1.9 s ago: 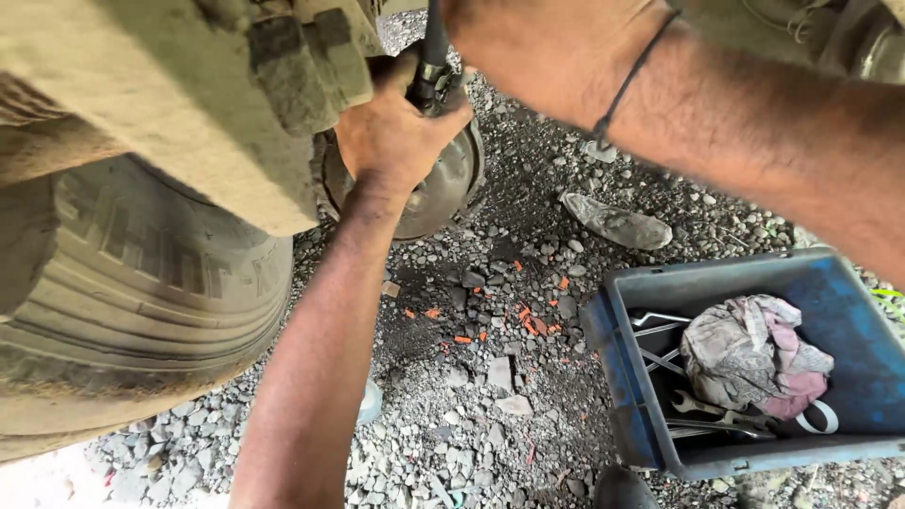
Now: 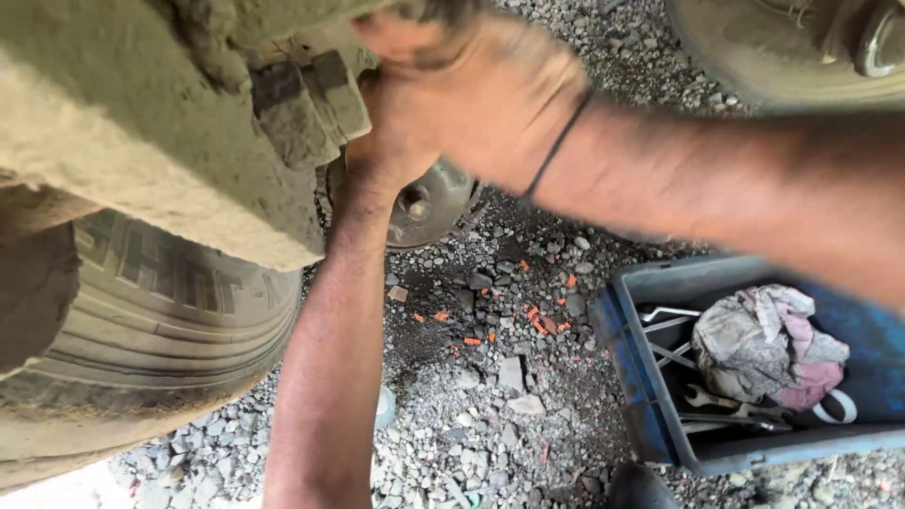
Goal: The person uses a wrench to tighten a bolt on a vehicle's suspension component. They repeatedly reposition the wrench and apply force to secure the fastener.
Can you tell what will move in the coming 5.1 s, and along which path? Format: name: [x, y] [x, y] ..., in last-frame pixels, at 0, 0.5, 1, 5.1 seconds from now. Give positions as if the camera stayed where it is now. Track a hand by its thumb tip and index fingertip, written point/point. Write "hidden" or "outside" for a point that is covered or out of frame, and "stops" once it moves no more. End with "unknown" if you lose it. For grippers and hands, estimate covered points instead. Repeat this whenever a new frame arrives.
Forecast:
metal wrench: hidden [456, 68] [481, 75] hidden
left hand: [468, 106]/[438, 67] [452, 100]/[434, 82] [445, 109]/[429, 87] [458, 109]/[423, 77]
right hand: [413, 60]/[394, 33] [459, 87]/[463, 33] [490, 84]/[519, 48] unknown

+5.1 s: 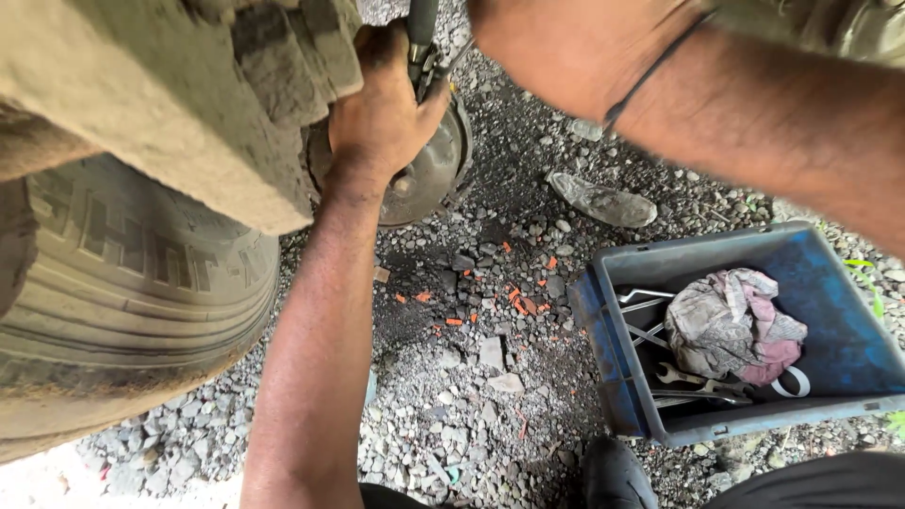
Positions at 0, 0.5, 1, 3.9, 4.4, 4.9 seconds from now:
metal wrench: hidden [458, 30] [432, 76] hidden hidden hidden
left hand: [444, 81]/[408, 45] [433, 89]/[402, 58] [421, 120]/[388, 84] [433, 98]/[403, 65] [412, 111]/[388, 98] [390, 119]/[371, 74]

